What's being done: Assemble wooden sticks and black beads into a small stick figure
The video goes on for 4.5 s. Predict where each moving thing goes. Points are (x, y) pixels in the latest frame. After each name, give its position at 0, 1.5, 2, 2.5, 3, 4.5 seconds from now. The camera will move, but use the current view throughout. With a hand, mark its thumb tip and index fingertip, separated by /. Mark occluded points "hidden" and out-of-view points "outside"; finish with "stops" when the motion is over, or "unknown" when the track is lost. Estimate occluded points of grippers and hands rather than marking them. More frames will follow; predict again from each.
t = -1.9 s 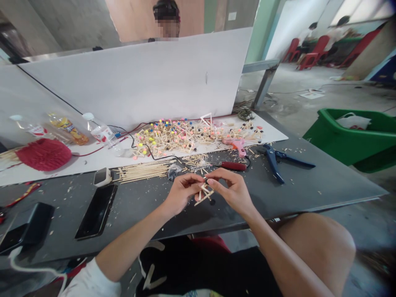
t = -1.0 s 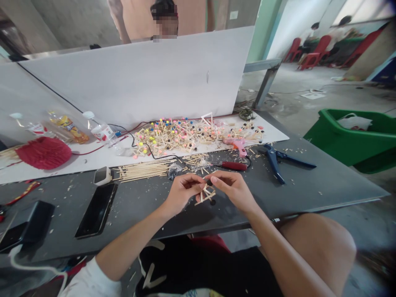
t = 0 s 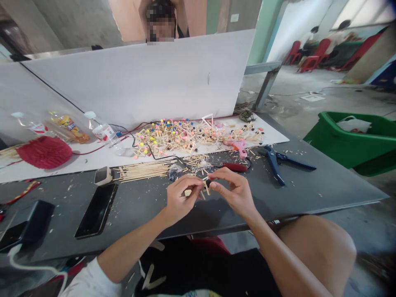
wooden stick figure with black beads: (205, 186) (205, 194) (203, 189) (171, 205) stops
small clear plastic bag of black clay: (174, 172) (174, 172) (174, 172) (174, 172) (174, 172) (194, 176)
left hand: (201, 187)/(204, 186) (207, 188)/(206, 184) (200, 185)/(198, 175) (167, 199)/(163, 190) (161, 182)/(163, 175) (192, 177)/(195, 174)
right hand: (210, 184)/(207, 178) (211, 183)/(206, 184) (216, 174)/(213, 176) (206, 185)/(203, 187) (207, 182)/(208, 188) (198, 181)/(198, 178)

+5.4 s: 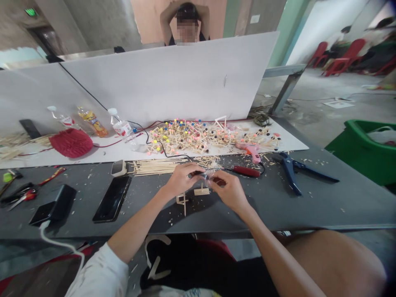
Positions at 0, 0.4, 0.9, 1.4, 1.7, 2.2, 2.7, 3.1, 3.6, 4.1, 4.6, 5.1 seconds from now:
right hand: (208, 181)/(208, 181) (210, 179)/(207, 175) (208, 179)/(209, 184) (211, 178)/(210, 179) (211, 181)/(207, 181) (225, 169)/(223, 168) (223, 172)/(222, 174) (221, 173)/(219, 174) (217, 176)/(217, 172) (211, 179)/(211, 177) (219, 172)/(218, 172) (211, 178)/(209, 176)

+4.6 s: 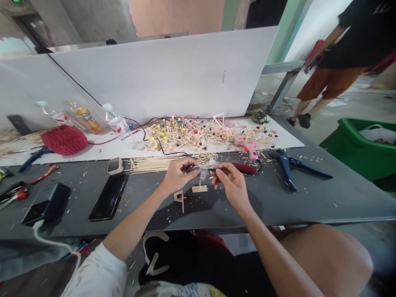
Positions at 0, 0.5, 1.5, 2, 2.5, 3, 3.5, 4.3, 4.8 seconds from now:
small clear plastic bag of black clay: (204, 169) (204, 173) (200, 166) (200, 165) (201, 165) (203, 167) (205, 168) (209, 169) (201, 180)
left hand: (201, 171)/(199, 168) (203, 173)/(201, 169) (197, 166)/(196, 162) (197, 166)/(195, 162) (198, 167)/(199, 157) (202, 172)/(204, 158) (204, 174)/(205, 164) (200, 166)/(198, 169) (202, 171)/(200, 176)
right hand: (217, 169)/(216, 169) (209, 175)/(207, 173) (226, 166)/(226, 173) (225, 165)/(220, 169) (224, 166)/(217, 171) (222, 164)/(215, 172) (217, 169)/(216, 174) (221, 167)/(221, 171) (213, 173)/(212, 177)

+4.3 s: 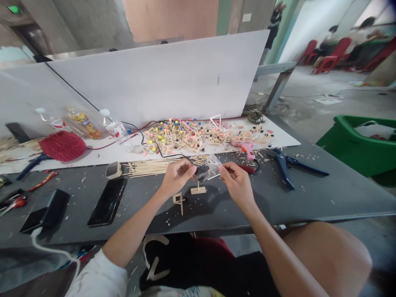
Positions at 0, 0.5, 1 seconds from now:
small clear plastic bag of black clay: (206, 171) (199, 182) (201, 195)
left hand: (197, 168)/(196, 171) (199, 172)/(197, 178) (202, 183)/(199, 188)
right hand: (218, 168)/(219, 172) (210, 174)/(210, 179) (205, 181)/(207, 188)

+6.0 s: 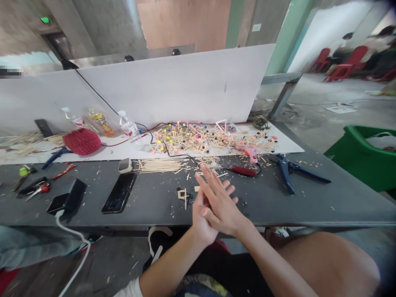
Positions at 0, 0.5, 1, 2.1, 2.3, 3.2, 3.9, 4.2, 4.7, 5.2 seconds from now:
wooden stick figure with black beads: (183, 196) (183, 196) (183, 196) (183, 196) (186, 196) (212, 166) stops
black clay bead: hidden hidden (217, 207) (215, 194) (213, 191) (226, 174) (221, 172) stops

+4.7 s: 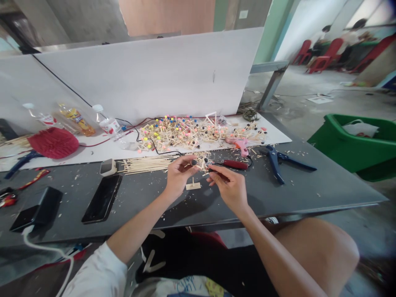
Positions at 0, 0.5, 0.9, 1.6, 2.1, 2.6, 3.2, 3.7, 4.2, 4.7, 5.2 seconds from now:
wooden stick figure with black beads: (202, 163) (203, 164) (204, 166) (202, 164) (202, 166) (202, 167) (204, 168) (203, 170) (208, 188) (211, 190) (210, 193)
black clay bead: (210, 170) (210, 170) (211, 174) (210, 169) (211, 170) (212, 170) (210, 175) (208, 176) (210, 178) (211, 181) (211, 181)
left hand: (199, 168)/(195, 158) (198, 168)/(193, 158) (201, 170)/(195, 158) (198, 168)/(192, 157) (199, 172)/(193, 160) (199, 173)/(194, 161) (201, 169)/(198, 161) (201, 169)/(197, 161) (209, 184)/(211, 166) (210, 191)/(213, 168) (211, 188)/(212, 169)
right hand: (211, 172)/(207, 166) (215, 168)/(209, 167) (214, 172)/(208, 173) (219, 167)/(209, 165) (212, 171)/(209, 166) (209, 174)/(208, 167) (209, 178)/(203, 171) (208, 180)/(205, 171) (214, 174)/(209, 172) (214, 178)/(207, 176) (212, 177)/(207, 178)

